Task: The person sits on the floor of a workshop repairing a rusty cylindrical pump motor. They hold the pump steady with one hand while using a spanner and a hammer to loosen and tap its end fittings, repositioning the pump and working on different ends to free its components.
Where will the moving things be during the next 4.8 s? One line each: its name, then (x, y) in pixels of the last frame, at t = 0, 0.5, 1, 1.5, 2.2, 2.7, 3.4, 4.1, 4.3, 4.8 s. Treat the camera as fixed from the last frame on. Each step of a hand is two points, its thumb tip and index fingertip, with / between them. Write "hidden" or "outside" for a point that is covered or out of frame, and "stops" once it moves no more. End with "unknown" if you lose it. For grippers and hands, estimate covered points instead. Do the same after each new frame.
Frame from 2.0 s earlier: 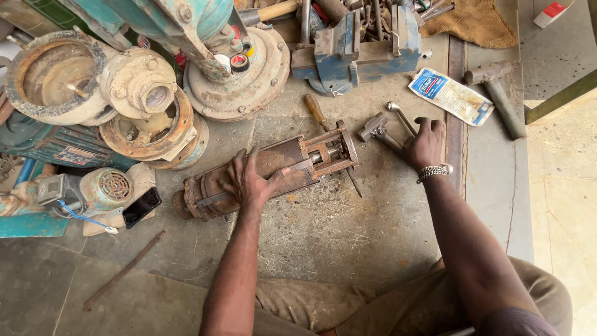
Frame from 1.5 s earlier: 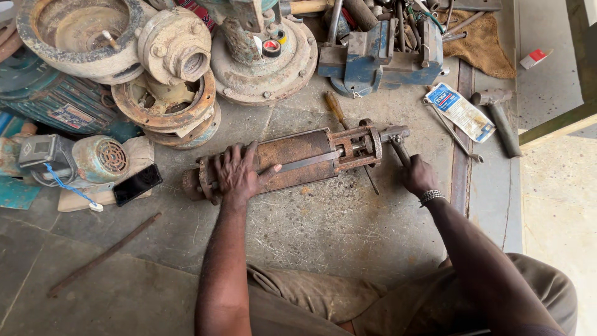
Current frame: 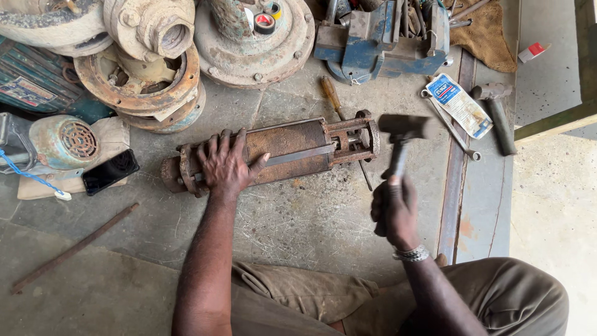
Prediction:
small sledgehammer with steel handle: (398, 159) (363, 173) (350, 178) (462, 217) (333, 185) (392, 162) (404, 155) (493, 148) (469, 161) (406, 179)
left hand: (268, 158)/(241, 130) (267, 157)/(240, 129) (266, 157)/(241, 130) (267, 156)/(241, 130) (266, 155)/(240, 128) (264, 155)/(239, 129) (262, 157)/(236, 132) (276, 177)/(253, 124) (293, 180)/(274, 122) (290, 181)/(273, 125)
right hand: (394, 182)/(386, 181) (363, 185)/(354, 196) (359, 190)/(352, 192) (402, 206)/(378, 195) (332, 200)/(339, 193) (381, 177)/(386, 183) (391, 174)/(403, 171) (483, 139)/(468, 140) (457, 139)/(448, 141) (383, 172)/(384, 171)

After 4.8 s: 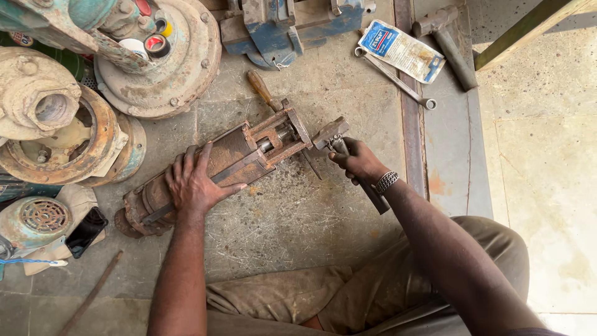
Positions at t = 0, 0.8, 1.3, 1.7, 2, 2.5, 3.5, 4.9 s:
small sledgehammer with steel handle: (347, 157) (331, 159) (323, 166) (338, 139) (329, 127) (292, 162) stops
silver ring spanner: (395, 78) (395, 78) (395, 78) (395, 78) (395, 78) (379, 85) (273, 180) (317, 137)
left hand: (243, 191)/(208, 142) (246, 190)/(209, 141) (245, 190)/(208, 140) (244, 193)/(209, 142) (245, 193)/(210, 142) (251, 186)/(215, 138) (254, 180)/(216, 131) (250, 187)/(215, 139)
right hand: (331, 152)/(337, 148) (342, 149)/(347, 135) (335, 161)/(339, 145) (355, 129)/(365, 116) (358, 105)/(367, 93) (391, 107)/(405, 92) (308, 183)/(319, 186) (296, 141)/(292, 138)

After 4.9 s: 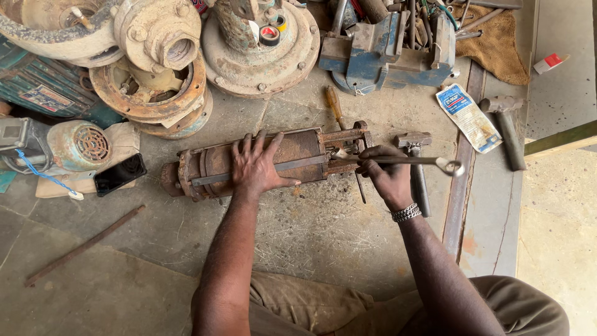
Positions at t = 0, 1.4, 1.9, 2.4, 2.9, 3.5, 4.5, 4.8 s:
silver ring spanner: (401, 161) (358, 191) (359, 155) (354, 106) (347, 99) (373, 165) (360, 163) (362, 164)
left hand: (296, 188)/(279, 133) (302, 184)/(282, 126) (324, 176)/(301, 123) (326, 179)/(304, 126) (324, 180)/(304, 125) (325, 179)/(304, 124) (330, 175)/(306, 122) (329, 175)/(300, 121)
right hand: (366, 159)/(363, 156) (386, 201)/(379, 194) (396, 112)/(375, 126) (368, 27)/(363, 54) (344, 17)/(357, 22) (367, 153)/(363, 167) (366, 150)/(363, 155) (410, 140)/(411, 144)

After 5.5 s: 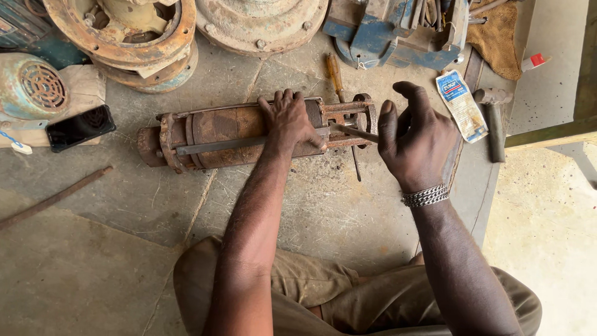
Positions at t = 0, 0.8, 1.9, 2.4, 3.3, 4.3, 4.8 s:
silver ring spanner: (368, 136) (380, 128) (353, 63) (359, 78) (358, 55) (342, 52) (341, 51)
right hand: (388, 104)/(396, 91) (396, 123)/(399, 126) (361, 35)/(346, 36) (370, 58)/(354, 57) (360, 30)/(357, 48) (335, 28)/(339, 33) (334, 27)/(341, 32)

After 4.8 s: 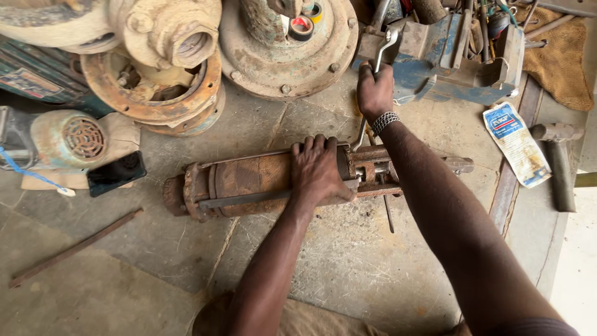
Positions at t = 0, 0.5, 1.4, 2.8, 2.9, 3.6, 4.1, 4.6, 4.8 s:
rusty cylindrical pump: (285, 181) (286, 179) (283, 180) (289, 206) (289, 206) (294, 221) (292, 231) (292, 241) (290, 241)
silver ring spanner: (373, 90) (459, 76) (491, 167) stops
long wooden-handled screwdriver: (378, 159) (378, 159) (379, 161) (369, 117) (371, 117) (372, 123) (378, 121) stops
left hand: (350, 201)/(330, 136) (352, 201)/(329, 135) (351, 202)/(328, 134) (359, 229)/(341, 182) (360, 228)/(341, 183) (367, 251)/(352, 219) (366, 257)/(352, 232) (220, 218)/(174, 222) (178, 224)/(156, 238)
right hand: (366, 64)/(373, 67) (444, 72)/(447, 96) (376, 212)/(379, 217) (360, 143)/(352, 137) (366, 132)/(357, 127) (370, 136)/(359, 133) (390, 154)/(388, 146) (406, 208)/(421, 196) (404, 214)/(407, 203)

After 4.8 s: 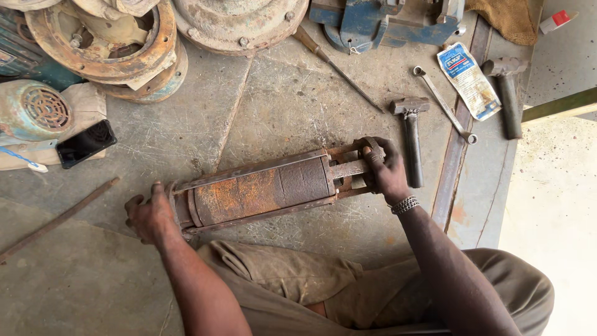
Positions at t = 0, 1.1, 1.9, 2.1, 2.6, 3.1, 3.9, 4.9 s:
rusty cylindrical pump: (265, 189) (257, 148) stops
small sledgehammer with steel handle: (411, 133) (411, 133) (410, 128) (415, 127) (418, 148) (406, 146) stops
left hand: (155, 185)/(136, 201) (248, 143)/(202, 115) (297, 179)/(277, 117) stops
right hand: (366, 153)/(370, 145) (359, 124)/(368, 106) (396, 139)/(423, 130) (404, 126)/(405, 126) (405, 131)/(407, 121) (388, 133)/(388, 124) (394, 127)/(389, 125) (389, 128)/(386, 122)

